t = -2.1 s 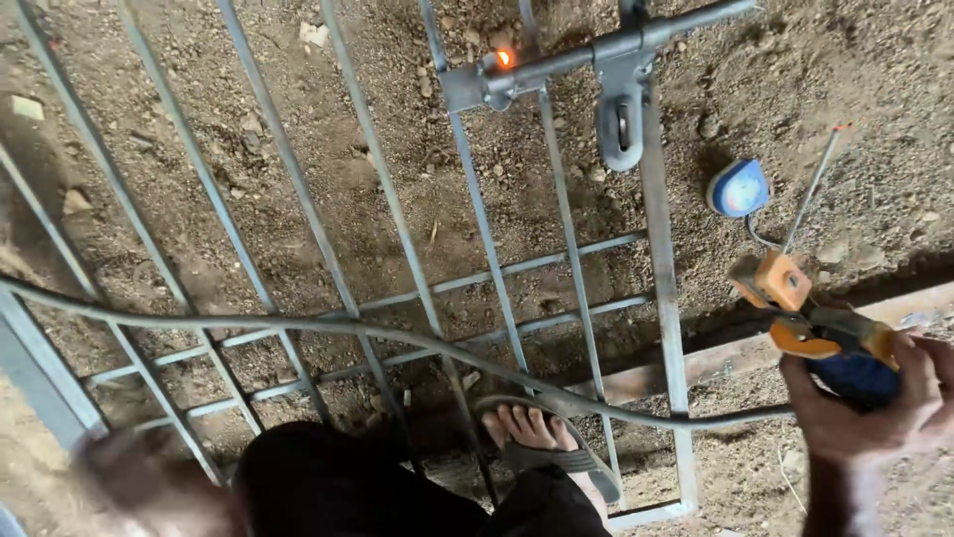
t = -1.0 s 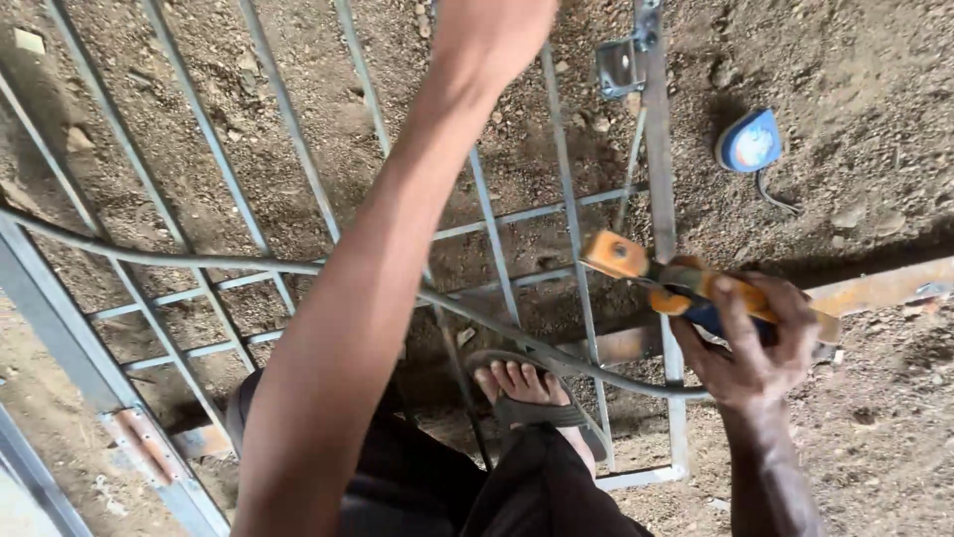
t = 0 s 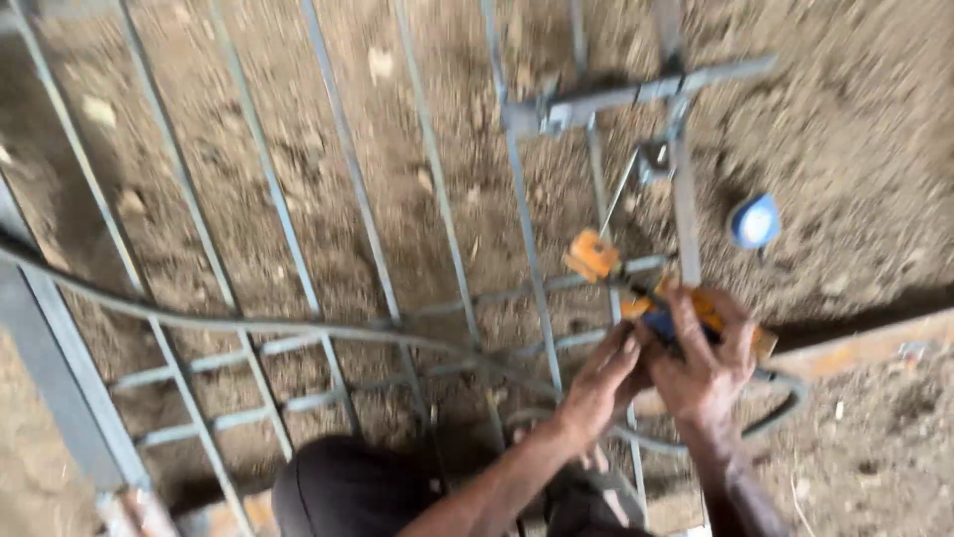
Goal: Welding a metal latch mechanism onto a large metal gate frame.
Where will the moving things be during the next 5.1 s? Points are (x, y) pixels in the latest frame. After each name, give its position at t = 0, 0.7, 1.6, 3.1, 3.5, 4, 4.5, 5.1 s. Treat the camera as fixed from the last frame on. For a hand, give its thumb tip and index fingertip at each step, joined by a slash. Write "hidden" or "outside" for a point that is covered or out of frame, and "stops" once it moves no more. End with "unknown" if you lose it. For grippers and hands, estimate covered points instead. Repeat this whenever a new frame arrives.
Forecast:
orange and blue welding electrode holder: (650, 304) (649, 305) (652, 300) (668, 324) (673, 327) (674, 325) (686, 331) (686, 321)
left hand: (632, 349)/(655, 323) (617, 351)/(650, 325) (623, 344)/(666, 318) (639, 372)/(678, 352) (638, 371)/(680, 354) (641, 367)/(674, 353) (638, 377)/(665, 355) (632, 373)/(658, 353)
right hand: (633, 325)/(673, 289) (632, 330)/(671, 291) (646, 329)/(683, 289) (666, 358)/(702, 321) (676, 356)/(707, 319) (677, 352)/(709, 315) (687, 354)/(727, 333) (683, 344)/(722, 313)

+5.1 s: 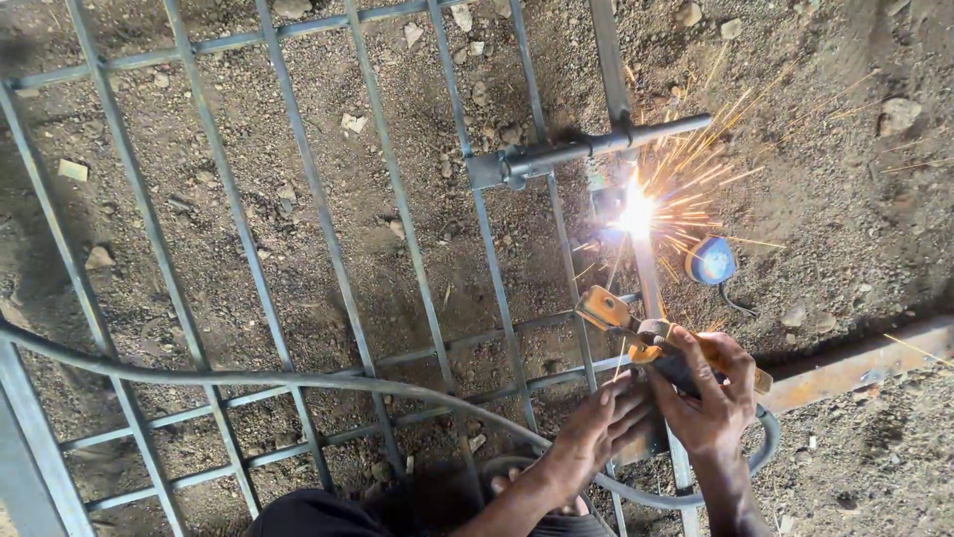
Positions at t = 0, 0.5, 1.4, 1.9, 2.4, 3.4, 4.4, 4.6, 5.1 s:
orange and blue welding electrode holder: (650, 343) (647, 341) (702, 315) (680, 278) (650, 287) (635, 285) (644, 287) stops
left hand: (602, 395)/(629, 376) (602, 394)/(627, 373) (445, 382)/(470, 343) (244, 368)/(259, 327) (239, 374)/(255, 337) (223, 367)/(234, 334) (244, 362)/(254, 323) stops
right hand: (650, 366)/(680, 332) (648, 362)/(678, 327) (710, 321)/(702, 301) (683, 285)/(681, 261) (655, 295)/(662, 269) (639, 300)/(669, 272) (648, 290)/(642, 272) (648, 289)/(641, 270) (654, 285)/(639, 277)

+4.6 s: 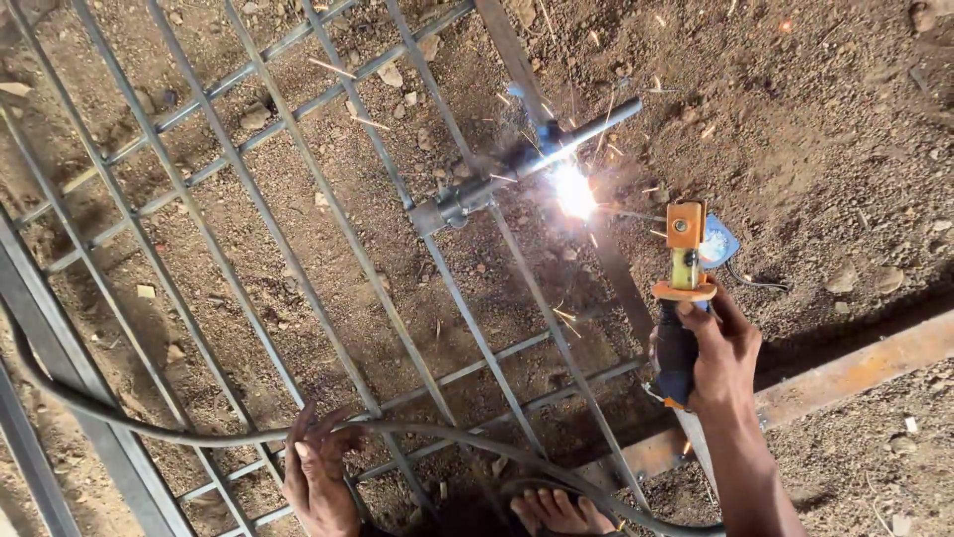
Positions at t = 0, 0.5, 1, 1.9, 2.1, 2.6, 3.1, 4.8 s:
left hand: (294, 445)/(310, 404) (295, 445)/(308, 404) (295, 445)/(309, 402) (295, 442)/(311, 400) (293, 442)/(310, 400) (292, 444)/(308, 402) (291, 448)/(306, 402) (313, 455)/(328, 406)

